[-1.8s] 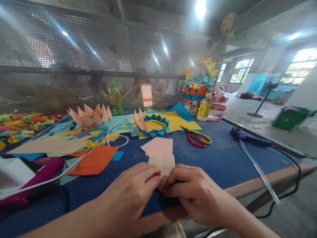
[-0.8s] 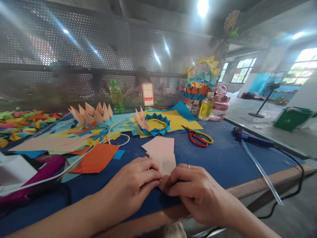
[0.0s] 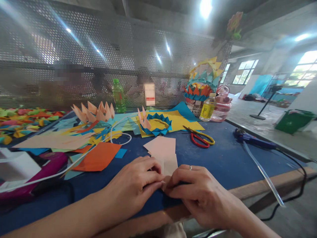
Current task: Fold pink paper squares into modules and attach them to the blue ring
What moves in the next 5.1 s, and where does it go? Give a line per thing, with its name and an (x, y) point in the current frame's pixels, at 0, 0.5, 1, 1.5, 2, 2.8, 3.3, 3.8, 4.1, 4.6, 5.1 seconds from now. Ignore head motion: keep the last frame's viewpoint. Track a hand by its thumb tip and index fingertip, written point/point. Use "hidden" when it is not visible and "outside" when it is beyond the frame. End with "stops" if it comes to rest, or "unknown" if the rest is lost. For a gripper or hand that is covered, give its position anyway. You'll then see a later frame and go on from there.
pink origami paper square: (166, 169) (165, 169) (164, 169) (164, 168) (162, 169) (163, 169) (162, 170) (163, 171) (166, 171) (162, 171) (162, 176)
left hand: (162, 181)/(165, 187) (160, 179)/(161, 187) (160, 184)/(158, 191) (168, 192)/(167, 184) (169, 195)/(155, 182) (176, 215)/(163, 196) (174, 203)/(160, 198) (167, 191)/(153, 191) (168, 195)/(156, 188) (146, 176)/(156, 176) (145, 164)/(159, 172)
right hand: (180, 190)/(166, 201) (178, 190)/(164, 199) (180, 191)/(164, 199) (179, 191)/(170, 202) (180, 192)/(167, 202) (179, 192)/(163, 199) (179, 194)/(169, 204) (174, 160)/(165, 151) (171, 152)/(165, 149) (174, 180)/(163, 176) (167, 189)/(162, 171)

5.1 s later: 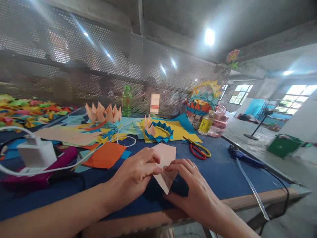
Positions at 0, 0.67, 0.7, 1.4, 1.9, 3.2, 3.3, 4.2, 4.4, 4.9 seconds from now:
pink origami paper square: (165, 178) (160, 178) (160, 179) (163, 174) (163, 174) (163, 173) (163, 173) (161, 172) (159, 170) (159, 174)
left hand: (152, 166)/(163, 174) (149, 169)/(150, 183) (149, 170)/(151, 183) (158, 181)/(157, 187) (156, 177)/(154, 183) (159, 184)/(158, 190) (162, 191)/(161, 188) (165, 187)/(156, 189) (169, 196)/(164, 192) (169, 201)/(159, 198)
right hand: (168, 192)/(166, 174) (180, 180)/(166, 184) (180, 181)/(166, 185) (177, 189)/(164, 194) (176, 191)/(163, 191) (174, 193)/(161, 194) (173, 195)/(161, 195) (174, 194)/(165, 199) (178, 190)/(164, 188) (175, 176)/(170, 182)

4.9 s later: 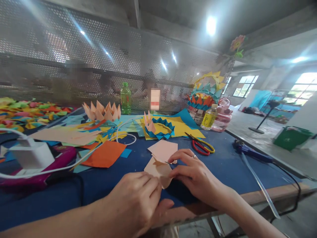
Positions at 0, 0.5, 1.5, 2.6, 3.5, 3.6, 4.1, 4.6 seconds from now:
pink origami paper square: (159, 172) (161, 173) (161, 170) (164, 172) (166, 174) stops
left hand: (170, 201)/(160, 197) (171, 208)/(164, 200) (169, 202)/(167, 198) (176, 208)/(163, 203) (161, 175)/(165, 184) (161, 176)/(167, 183) (159, 179)/(160, 182) (160, 179)/(160, 183)
right hand: (176, 173)/(171, 180) (167, 179)/(170, 180) (164, 179)/(173, 181) (169, 180)/(169, 164) (179, 189)/(164, 198) (179, 191)/(164, 199) stops

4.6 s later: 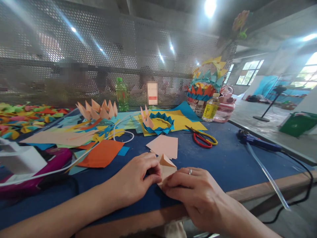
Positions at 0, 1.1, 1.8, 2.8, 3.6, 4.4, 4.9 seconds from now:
left hand: (159, 176)/(159, 180) (165, 196)/(164, 194) (156, 207)/(165, 190) (160, 207)/(164, 199) (163, 203)/(166, 193) (165, 199)/(164, 203) (152, 150)/(151, 160)
right hand: (178, 191)/(163, 197) (178, 196)/(160, 195) (178, 178)/(162, 180) (167, 170)/(167, 173) (167, 171)/(168, 174) (175, 168)/(172, 165) (172, 166)/(170, 164)

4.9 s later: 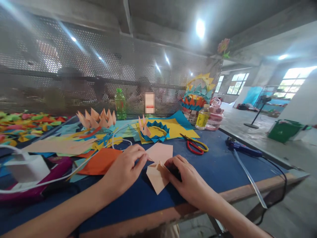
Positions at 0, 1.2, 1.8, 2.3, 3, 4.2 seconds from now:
pink origami paper square: (158, 177) (147, 146) (148, 143) (147, 146) (157, 181) (155, 180)
left hand: (150, 157)/(149, 167) (147, 140)/(142, 143) (151, 145)/(150, 146) (151, 151)/(146, 151) (151, 199)/(159, 193) (145, 203)/(157, 203)
right hand: (168, 172)/(166, 170) (152, 141)/(155, 149) (153, 138)/(155, 146) (160, 149)/(150, 145) (165, 188)/(163, 193) (164, 181)/(167, 184)

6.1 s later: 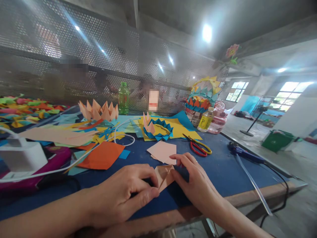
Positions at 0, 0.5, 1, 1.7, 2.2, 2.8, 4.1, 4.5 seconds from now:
pink origami paper square: (164, 177) (160, 185) (160, 190) (162, 188) (164, 187) (163, 187) (161, 188) (162, 181)
left hand: (157, 191)/(164, 199) (143, 179)/(155, 176) (150, 192)/(160, 197) (160, 200)/(167, 203) (168, 191)/(170, 199) (165, 187)/(163, 197) (161, 185)/(165, 185) (171, 201)/(172, 196)
right hand: (176, 169)/(170, 159) (163, 169)/(159, 172) (166, 182)/(159, 178) (170, 199)/(170, 208) (170, 200)/(176, 205) (172, 192)/(174, 200) (169, 193)/(170, 198) (170, 192)/(170, 196)

